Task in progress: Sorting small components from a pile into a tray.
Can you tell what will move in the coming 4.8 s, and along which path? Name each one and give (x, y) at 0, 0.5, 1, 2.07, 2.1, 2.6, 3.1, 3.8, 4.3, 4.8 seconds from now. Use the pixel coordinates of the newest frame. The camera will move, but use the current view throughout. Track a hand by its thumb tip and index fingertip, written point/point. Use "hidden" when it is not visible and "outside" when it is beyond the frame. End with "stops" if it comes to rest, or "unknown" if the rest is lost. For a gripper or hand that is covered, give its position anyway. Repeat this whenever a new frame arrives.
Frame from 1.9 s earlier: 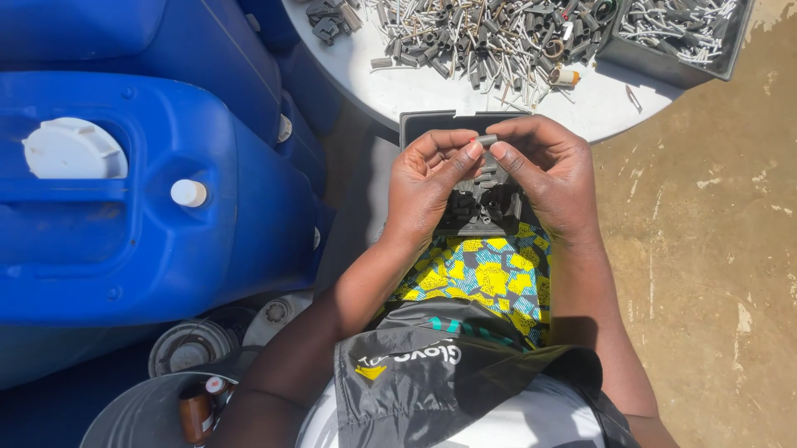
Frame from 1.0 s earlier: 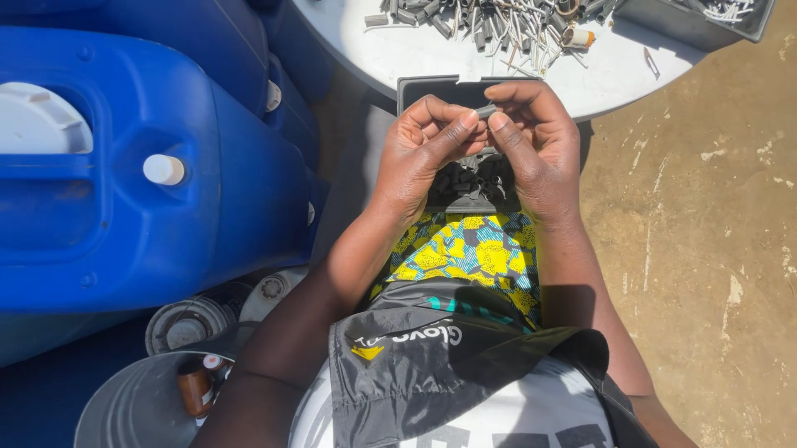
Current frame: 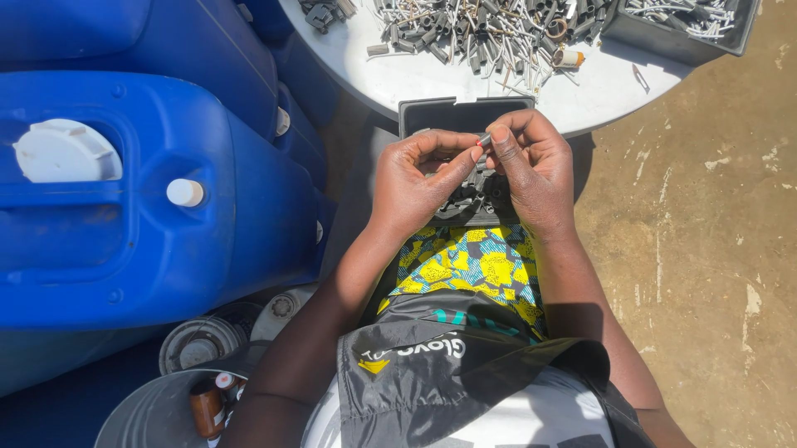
small red insert: (479, 143) hidden hidden outside outside hidden hidden hidden hidden hidden
left hand: (478, 151)/(477, 139) (473, 148)/(473, 145) (472, 150)/(474, 149) outside outside (419, 88)/(425, 82) (420, 116)/(425, 111) (409, 129)/(415, 124) (401, 143)/(406, 139) (452, 158)/(456, 149)
right hand: (496, 128)/(490, 134) (496, 132)/(493, 140) (499, 134)/(495, 142) (510, 136)/(512, 124) (510, 134)/(512, 122) (552, 15)/(544, 2) (513, 33)/(515, 18) (540, 84)/(540, 82) (529, 97)/(528, 94) (543, 87)/(541, 87)

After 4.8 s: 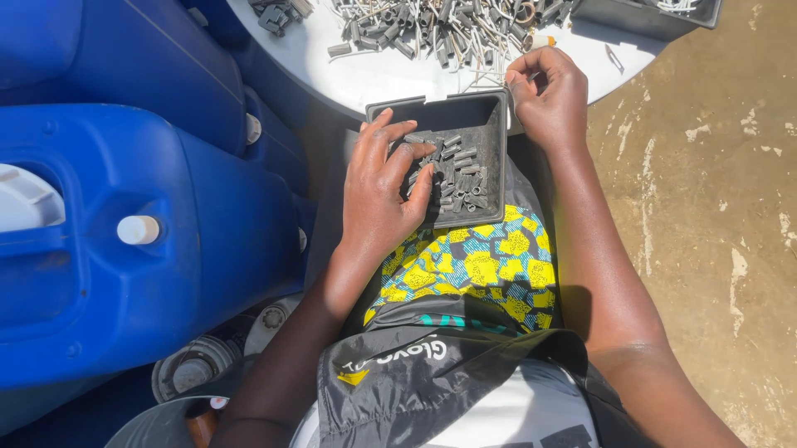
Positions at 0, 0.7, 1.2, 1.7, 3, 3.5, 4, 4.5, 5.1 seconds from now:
left hand: (426, 164)/(430, 154) (423, 157)/(429, 146) (396, 16)/(396, 22) (391, 40)/(384, 32) (403, 153)/(402, 146) (357, 75)/(349, 49) (362, 61)/(354, 45) (357, 61)/(356, 47) (370, 58)/(367, 39)
right hand: (517, 78)/(515, 78) (434, 30)/outside (495, 3)/outside (463, 22)/(457, 12) (397, 33)/(380, 18) (389, 11)/(391, 5) (442, 174)/(433, 170) (393, 48)/(385, 26) (393, 49)/(386, 36)

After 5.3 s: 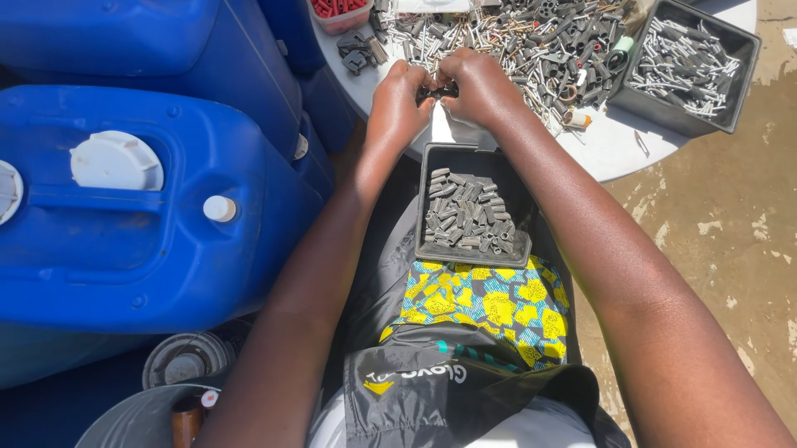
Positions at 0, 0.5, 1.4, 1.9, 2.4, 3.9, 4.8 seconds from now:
grey sleeve with white wires: hidden hidden hidden hidden (478, 81) (536, 162) (484, 205)
left hand: (430, 101)/(430, 88) (428, 100)/(426, 90) (441, 87)/(432, 69) (483, 207)/(490, 187) (436, 90)/(443, 69) (469, 206)/(468, 194) (471, 206)/(475, 193)
right hand: (450, 96)/(446, 87) (449, 97)/(441, 85) (479, 113)/(478, 99) (468, 107)/(465, 99) (476, 93)/(473, 84) (548, 138)/(552, 138) (524, 208)/(527, 205)

